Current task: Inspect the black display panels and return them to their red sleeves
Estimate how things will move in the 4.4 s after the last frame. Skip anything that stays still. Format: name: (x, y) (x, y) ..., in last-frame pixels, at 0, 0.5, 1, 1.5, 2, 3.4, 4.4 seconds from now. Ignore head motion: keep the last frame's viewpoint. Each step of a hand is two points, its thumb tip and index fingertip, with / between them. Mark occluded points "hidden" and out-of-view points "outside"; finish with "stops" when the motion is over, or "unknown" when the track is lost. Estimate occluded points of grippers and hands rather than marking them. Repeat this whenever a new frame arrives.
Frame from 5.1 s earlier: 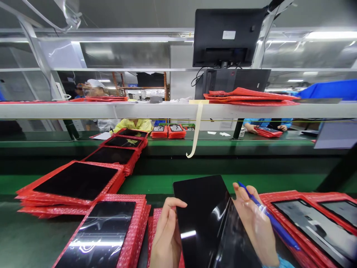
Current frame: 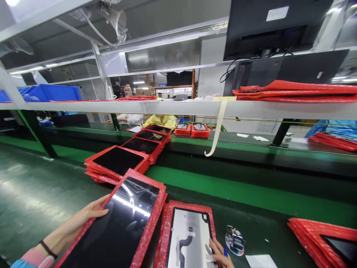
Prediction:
black display panel: (190, 242) (190, 242) (190, 242) (190, 242) (202, 256) (209, 201) (200, 196)
blue pen: hidden outside outside outside outside (276, 250) (273, 241)
left hand: (114, 206)/(120, 195) (109, 208)/(104, 201) outside/(168, 249) (169, 240)/(167, 229) (182, 245)/(180, 218) (179, 182)/(173, 169) (179, 180)/(177, 171)

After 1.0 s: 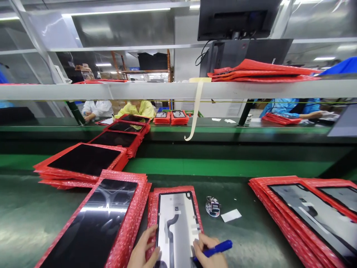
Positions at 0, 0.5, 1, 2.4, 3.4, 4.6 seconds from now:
black display panel: (177, 232) (177, 232) (187, 230) (192, 183) (181, 179) (183, 179)
blue pen: (215, 249) (215, 243) (241, 249) (244, 207) (242, 201) (238, 198)
left hand: (160, 250)/(157, 232) (156, 224)/(154, 214) (169, 225)/(165, 202) (160, 170)/(153, 158) (160, 168)/(158, 159) (163, 169)/(159, 159)
right hand: (191, 244)/(202, 257) (192, 236)/(204, 250) (211, 225)/(207, 238) (209, 188)/(205, 189) (208, 185)/(206, 186) (208, 181)/(206, 184)

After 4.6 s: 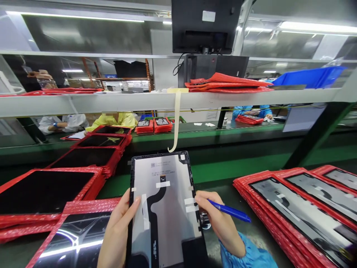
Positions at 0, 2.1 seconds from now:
black display panel: (165, 214) (184, 211)
blue pen: (226, 209) (261, 244)
left hand: (144, 193)/(140, 178) (132, 212)/(131, 215)
right hand: (196, 196)/(194, 199) (240, 234)/(216, 218)

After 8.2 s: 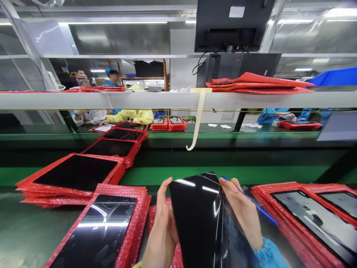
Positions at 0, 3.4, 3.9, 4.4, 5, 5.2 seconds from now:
black display panel: (206, 223) (189, 238) (94, 259) (82, 262) outside outside
red bubble-wrap sleeve: (174, 249) (188, 235) (97, 264) (85, 266) outside outside
blue pen: (251, 201) hidden hidden outside outside outside
left hand: (166, 194)/(165, 177) (177, 241)/(177, 228) (90, 232)/(96, 213) (85, 216)/(87, 213) outside/(155, 259) outside/(155, 258)

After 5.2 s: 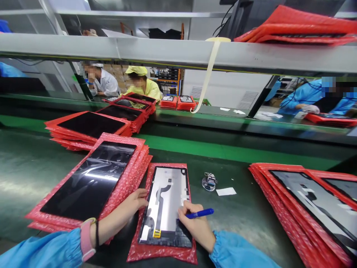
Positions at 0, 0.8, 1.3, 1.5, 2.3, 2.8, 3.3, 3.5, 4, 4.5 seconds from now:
black display panel: (166, 205) (169, 207) (193, 178) (201, 160) (188, 141) (189, 142) (188, 144) (186, 145) (177, 146) (178, 135)
blue pen: (198, 214) (203, 207) (257, 196) (272, 193) (235, 174) (249, 181) (243, 181) (242, 177) (243, 171) (243, 174)
left hand: (148, 202)/(150, 192) (168, 184)/(169, 180) (168, 153)/(161, 137) (165, 140)/(155, 122) (165, 138)/(154, 124) (164, 135)/(153, 122) (164, 137)/(155, 123) (165, 138)/(159, 124) (164, 138)/(160, 126) (169, 146)/(172, 137)
right hand: (180, 210)/(187, 219) (183, 198)/(188, 209) (229, 169)/(213, 168) (229, 171)/(219, 163) (203, 151)/(216, 164) (212, 153)/(217, 173) (214, 150)/(219, 171) (211, 149)/(218, 171) (210, 147)/(212, 166) (224, 144)/(209, 139)

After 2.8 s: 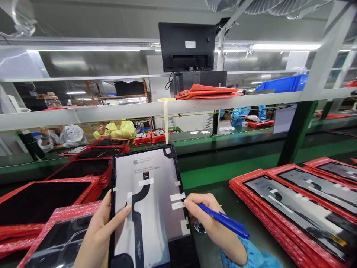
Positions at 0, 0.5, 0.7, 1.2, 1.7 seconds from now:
black display panel: (151, 212) (151, 214) (152, 215) (148, 217) (147, 201)
blue pen: (220, 218) (217, 219) (215, 214) (214, 206) (214, 211)
left hand: (133, 196)/(121, 180) (134, 199)/(124, 181) (135, 199)/(128, 181) (134, 198)/(130, 182) (141, 205)/(144, 192)
right hand: (184, 198)/(194, 220) (186, 192)/(197, 214) (183, 192)/(196, 215) (182, 190)/(190, 210) (190, 186)/(180, 180)

